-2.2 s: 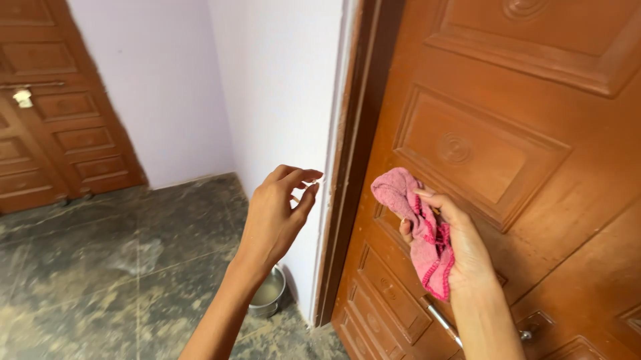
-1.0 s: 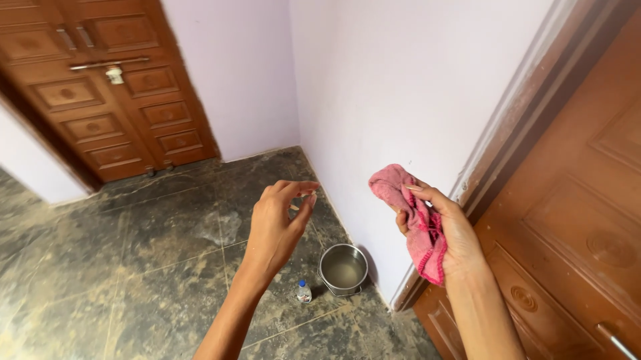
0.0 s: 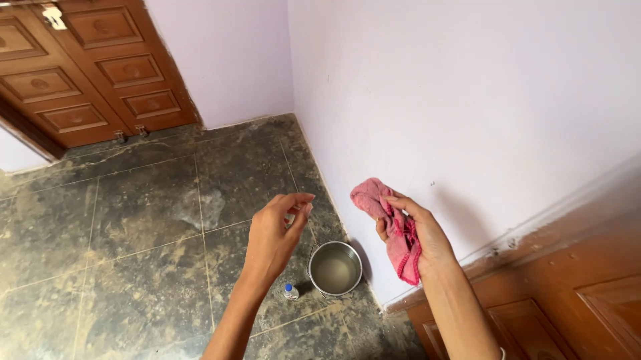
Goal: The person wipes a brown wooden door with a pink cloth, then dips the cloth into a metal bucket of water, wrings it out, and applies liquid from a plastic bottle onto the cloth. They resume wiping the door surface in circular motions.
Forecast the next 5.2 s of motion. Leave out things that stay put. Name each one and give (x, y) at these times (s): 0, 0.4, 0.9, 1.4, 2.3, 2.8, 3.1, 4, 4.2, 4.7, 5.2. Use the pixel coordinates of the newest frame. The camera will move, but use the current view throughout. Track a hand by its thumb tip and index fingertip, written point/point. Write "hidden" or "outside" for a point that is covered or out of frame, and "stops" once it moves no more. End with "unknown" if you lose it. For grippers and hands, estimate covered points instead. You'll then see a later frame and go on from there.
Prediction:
pink cloth: (391, 227) (378, 206) (371, 233) (348, 264) (332, 262) (335, 272) (328, 259) (333, 262) stops
left hand: (308, 205)/(311, 197) (311, 180)/(315, 177) (328, 219)/(330, 217) (319, 258)/(321, 256) (325, 273)/(329, 266) (324, 273)/(326, 262) (329, 270)/(331, 263) (323, 267)/(325, 258) (323, 278)/(327, 269) (327, 266)/(334, 256) (329, 265)/(329, 263)
right hand: (392, 197)/(386, 194) (380, 185)/(379, 185) (374, 217)/(371, 220) (347, 252)/(347, 253) (346, 264)/(347, 259) (346, 269)/(347, 268) (339, 265)/(340, 261) (339, 261)/(342, 264) (337, 278)/(336, 278) (339, 256)/(333, 258) (336, 267)/(336, 266)

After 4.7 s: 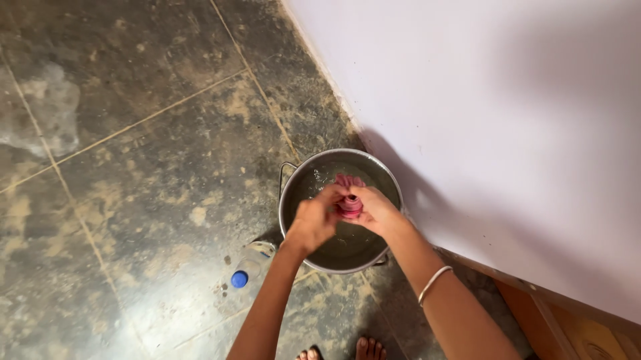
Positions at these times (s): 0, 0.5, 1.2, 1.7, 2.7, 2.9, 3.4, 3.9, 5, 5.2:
pink cloth: (349, 198) (347, 208) (365, 231) (339, 211) (352, 243) (340, 223) (339, 223) hidden (361, 211) (346, 208)
left hand: (330, 215)/(344, 191) (333, 213)/(332, 205) (332, 220)/(369, 190) (329, 211)/(316, 218) (339, 224)/(320, 220) (325, 212)/(308, 215) (341, 229)/(341, 236) (331, 211)/(357, 181) (370, 239)/(359, 245) (368, 235)/(340, 239)
right hand: (352, 183)/(338, 188) (351, 216)/(351, 210) (347, 223)/(360, 229) (343, 226)/(343, 198) (340, 262)/(330, 271) (337, 237)/(341, 244) (341, 203)/(333, 164) (349, 221)/(350, 220) (354, 192)/(348, 172) (350, 186)/(333, 167)

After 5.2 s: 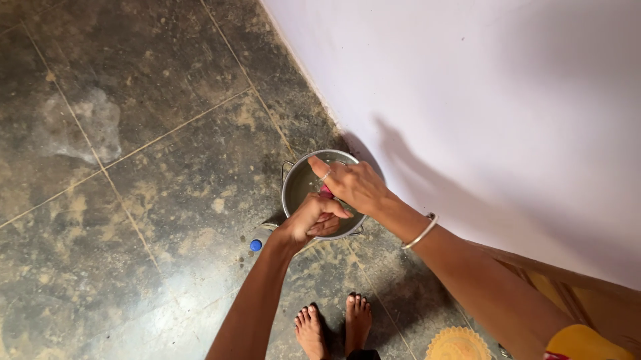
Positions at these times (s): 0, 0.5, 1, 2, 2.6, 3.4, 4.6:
pink cloth: (327, 190) (325, 185) (328, 207) hidden (326, 177) (323, 189) (317, 197)
left hand: (345, 212)/(320, 216) (323, 198)/(308, 178) (323, 188)/(315, 184) (336, 210)/(326, 213) (309, 173)/(317, 169) (307, 178)/(307, 184) (240, 185)/(261, 188)
right hand: (332, 172)/(314, 155) (339, 186)/(329, 181) (330, 228)/(338, 222) (333, 177)/(335, 177) (349, 178)/(343, 167) (327, 209)/(328, 200) (364, 166)/(355, 174)

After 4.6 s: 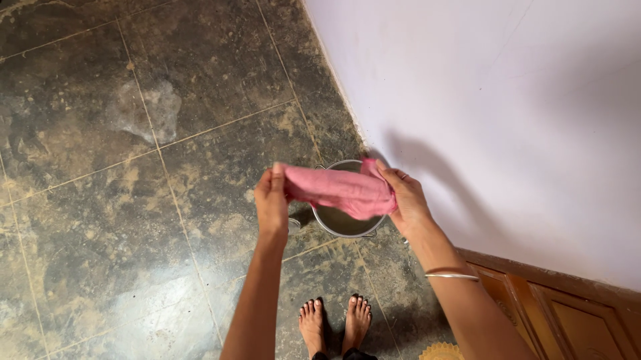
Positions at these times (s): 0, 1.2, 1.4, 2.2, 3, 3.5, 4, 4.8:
pink cloth: (339, 189) (248, 198) (243, 205) (271, 236) (261, 231) (262, 217) (264, 210) (257, 207)
clear plastic bottle with blue cap: (293, 226) (293, 226) (293, 226) (319, 216) (294, 192) (327, 141) (341, 146) (317, 172)
left hand: (275, 169)/(290, 175) (243, 196)/(243, 180) (238, 203)/(238, 190) (272, 240)/(267, 226) (260, 233)/(255, 215) (268, 226)/(256, 195) (267, 219)/(258, 198) (261, 216)/(250, 191)
right hand: (383, 167)/(374, 173) (255, 200)/(265, 178) (277, 195)/(282, 179) (318, 229)/(329, 201) (293, 206)/(284, 174) (301, 168)/(272, 155) (323, 164)/(287, 151) (311, 194)/(312, 152)

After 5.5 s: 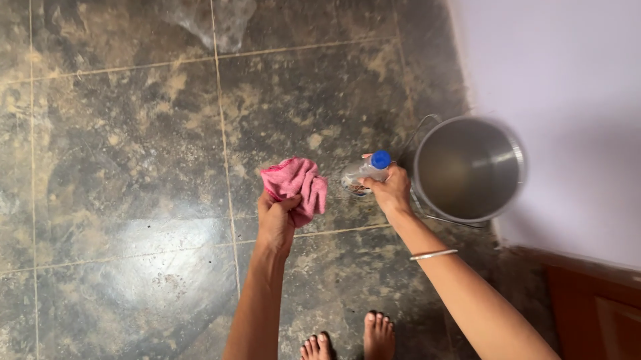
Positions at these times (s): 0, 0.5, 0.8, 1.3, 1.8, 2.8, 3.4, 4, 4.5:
pink cloth: (296, 187) (301, 178) (300, 174) (291, 196) (211, 268) hidden hidden hidden hidden
clear plastic bottle with blue cap: (365, 174) (366, 171) (365, 173) (357, 204) (357, 204) (357, 204) (357, 204) hidden hidden
left hand: (299, 197)/(295, 174) (302, 185)/(301, 167) (300, 183)/(300, 163) (289, 208)/(289, 182) (201, 284)/(202, 230) unknown
right hand: (359, 180)/(365, 157) (364, 178)/(364, 158) (368, 178)/(370, 158) (388, 189)/(389, 170) (522, 220)/(502, 196) unknown

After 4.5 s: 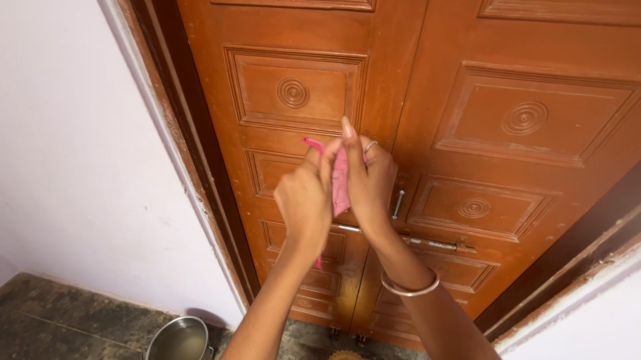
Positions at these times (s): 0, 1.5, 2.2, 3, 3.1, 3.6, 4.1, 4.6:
pink cloth: (337, 180) (345, 145) (395, 111) outside outside outside outside outside
left hand: (332, 150)/(329, 154) (333, 127)/(328, 120) (358, 100)/(350, 67) outside outside outside outside outside
right hand: (345, 132)/(335, 160) (365, 133)/(363, 121) (444, 104)/(441, 78) outside outside outside outside outside

